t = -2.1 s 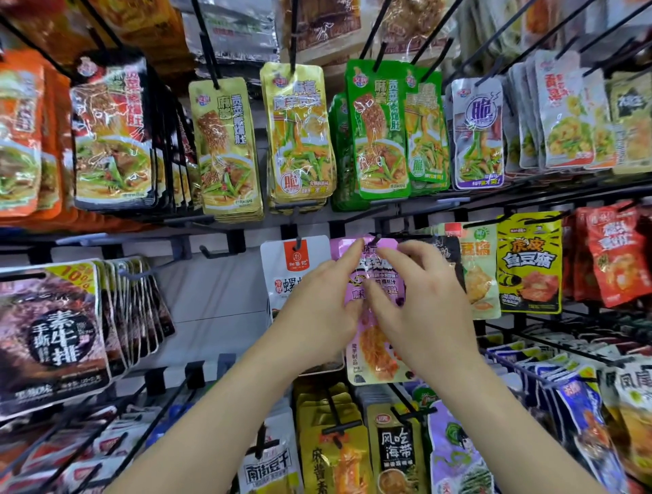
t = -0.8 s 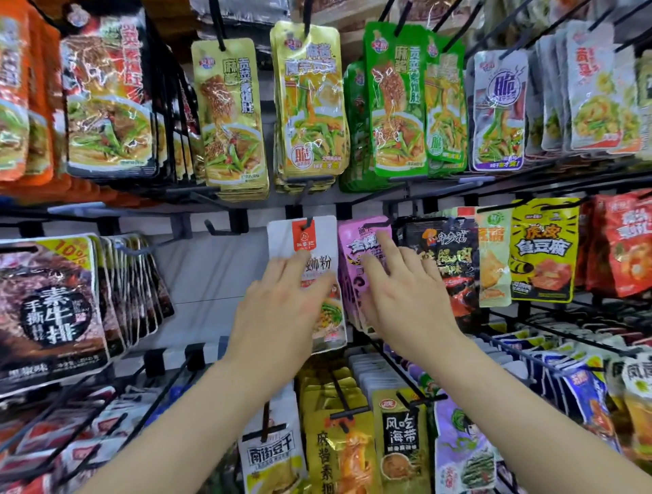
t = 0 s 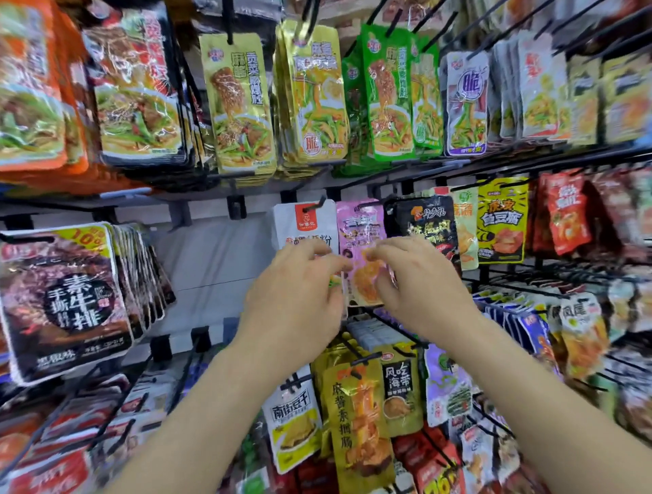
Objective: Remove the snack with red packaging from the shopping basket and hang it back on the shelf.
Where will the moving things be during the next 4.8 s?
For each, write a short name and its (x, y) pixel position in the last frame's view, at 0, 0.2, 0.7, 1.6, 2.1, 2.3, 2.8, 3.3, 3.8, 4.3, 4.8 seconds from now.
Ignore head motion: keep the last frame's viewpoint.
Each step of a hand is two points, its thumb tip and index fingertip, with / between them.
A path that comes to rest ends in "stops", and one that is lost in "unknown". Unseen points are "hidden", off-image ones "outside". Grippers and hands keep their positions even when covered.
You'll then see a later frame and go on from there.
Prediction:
left hand: (338, 278)/(354, 254) (384, 326)/(402, 319) outside outside outside outside outside outside outside outside outside
right hand: (377, 270)/(370, 257) (415, 308)/(403, 308) outside outside outside outside outside outside outside outside outside

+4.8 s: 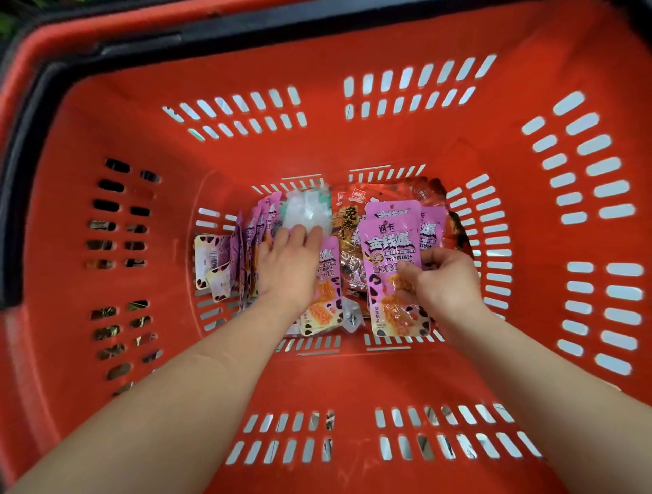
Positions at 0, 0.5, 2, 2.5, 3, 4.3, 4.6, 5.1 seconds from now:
bunch of pink snack packets: (395, 267) (444, 264) hidden hidden hidden hidden hidden hidden
left hand: (309, 274)/(314, 226) (292, 248)/(270, 260) unknown
right hand: (396, 262)/(401, 268) (443, 254)/(452, 270) unknown

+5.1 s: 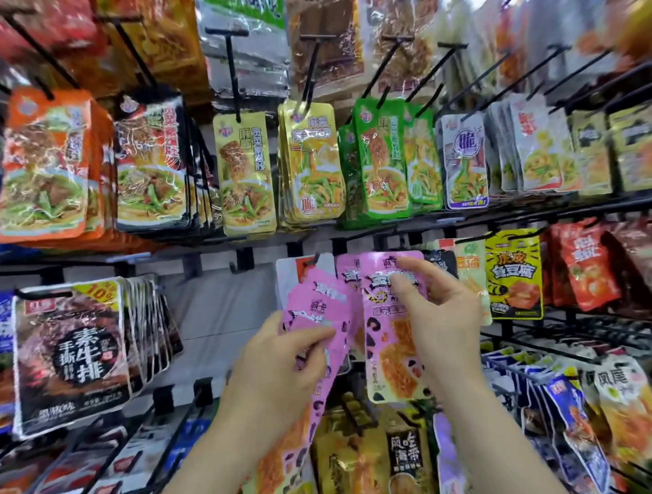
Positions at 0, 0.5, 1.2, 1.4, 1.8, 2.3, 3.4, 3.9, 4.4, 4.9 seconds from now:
bunch of pink snack packets: (306, 372) (311, 371) (292, 377) (296, 379) (309, 386) (317, 395) (319, 353) (321, 353) (315, 363) (313, 361)
pink snack packet: (395, 326) (405, 317) (378, 305) (375, 304) (374, 292) (374, 292) (374, 292) (374, 292) (374, 292) hidden
pink snack packet: hidden hidden hidden hidden hidden hidden (381, 413) (376, 399) (404, 310) (398, 318)
left hand: (328, 341)/(347, 319) (348, 320)/(371, 254) (312, 333)/(324, 281) (313, 334)/(323, 282) (315, 335)/(316, 285) (345, 345)/(300, 282) (318, 306)/(339, 314) (328, 308)/(359, 283) (332, 315)/(357, 307) (341, 310)/(365, 258)
right hand: (392, 275)/(393, 261) (384, 263)/(390, 239) (356, 285)/(385, 261) (355, 278)/(375, 265) (374, 279)/(370, 263) (335, 326)/(341, 288) (361, 372)/(367, 325) (367, 353)/(380, 323) (382, 253)/(389, 235) (374, 267)/(384, 242)

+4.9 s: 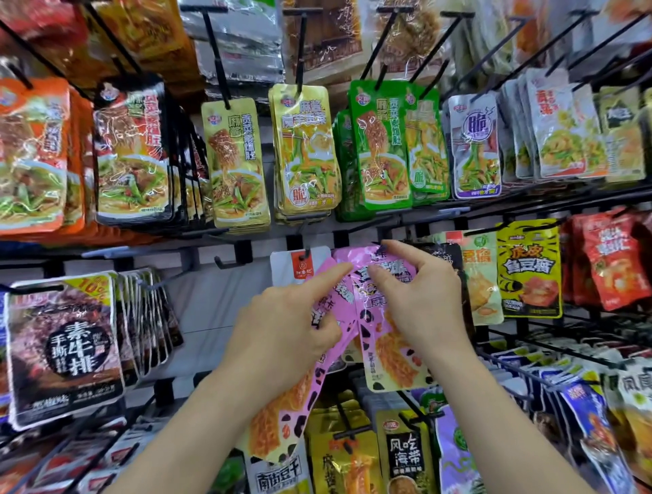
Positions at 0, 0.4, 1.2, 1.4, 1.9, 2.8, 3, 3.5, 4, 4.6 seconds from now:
bunch of pink snack packets: (301, 362) (286, 341) (309, 359) (303, 368) (317, 383) (289, 428) (308, 427) (328, 366) (326, 360) (309, 367)
pink snack packet: (390, 318) (378, 308) (365, 298) (362, 295) (357, 278) (357, 278) (357, 278) hidden hidden hidden
pink snack packet: hidden hidden hidden hidden hidden (384, 366) (381, 333) (399, 313) (400, 317) (366, 289)
left hand: (332, 307)/(358, 252) (307, 298)/(322, 259) (341, 314)/(348, 252) (333, 314)/(342, 255) (329, 313)/(313, 262) (319, 361)/(342, 297) (349, 364)/(375, 298) (362, 319)/(377, 245) (355, 320)/(365, 251) (341, 320)/(357, 273)
right hand: (371, 261)/(382, 235) (367, 275)/(381, 246) (358, 283)/(374, 241) (361, 284)/(369, 252) (353, 312)/(355, 306) (399, 283)/(405, 279) (382, 287)/(371, 278) (379, 252)/(385, 229) (377, 261)/(373, 236) (357, 278)/(366, 239)

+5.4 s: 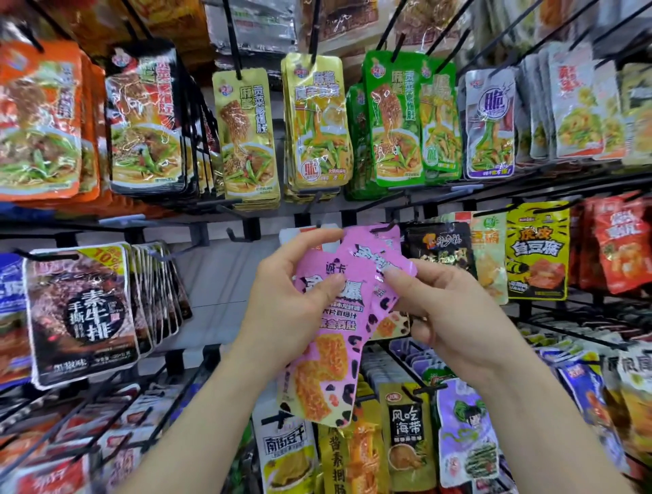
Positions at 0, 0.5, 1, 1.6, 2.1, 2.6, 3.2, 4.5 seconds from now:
bunch of pink snack packets: (331, 336) (345, 345) (332, 339) (333, 338) (332, 335) (333, 336) (355, 351) (396, 287)
pink snack packet: (375, 280) (409, 317) (410, 284) (399, 291) (382, 283) (380, 279) (381, 247) hidden
left hand: (346, 275)/(350, 234) (338, 277)/(346, 279) (375, 231)/(394, 203) (376, 252)/(380, 215) (372, 265)/(363, 218) (367, 274)/(355, 218) (351, 240)/(367, 237) (383, 228)/(390, 197)
right hand: (383, 274)/(366, 275) (398, 251)/(412, 241) (397, 220)/(396, 210) (382, 250)/(385, 217) (370, 253)/(378, 217) (372, 263)/(380, 222) (371, 285)/(368, 299) (407, 222)/(406, 204)

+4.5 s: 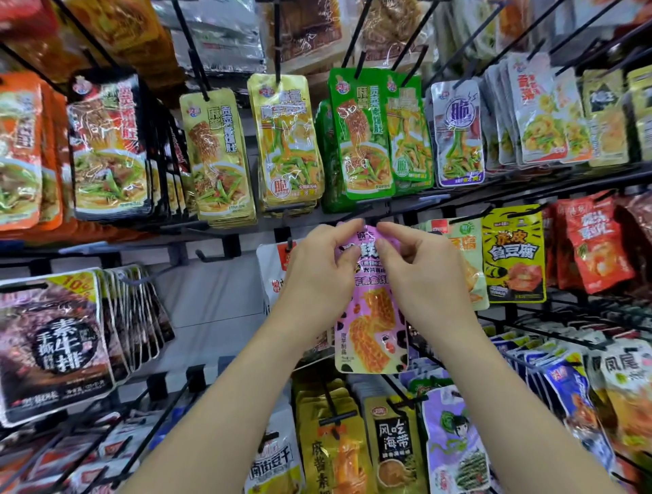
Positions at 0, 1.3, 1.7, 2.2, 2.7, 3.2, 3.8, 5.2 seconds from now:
bunch of pink snack packets: (371, 300) (375, 304) (351, 294) (340, 289) (342, 280) (354, 293) (355, 295) (294, 327)
left hand: (354, 242)/(361, 210) (360, 268)/(359, 223) (338, 291)/(337, 239) (273, 325)/(293, 268) (296, 309)/(284, 263) (357, 306)/(336, 272) (345, 317)/(340, 272) outside/(350, 488)
right hand: (378, 234)/(377, 216) (378, 255)/(372, 226) (356, 310)/(366, 260) (334, 283)/(358, 237) (320, 282)/(357, 240) (361, 289)/(375, 271) (376, 299)/(370, 298) outside/(411, 491)

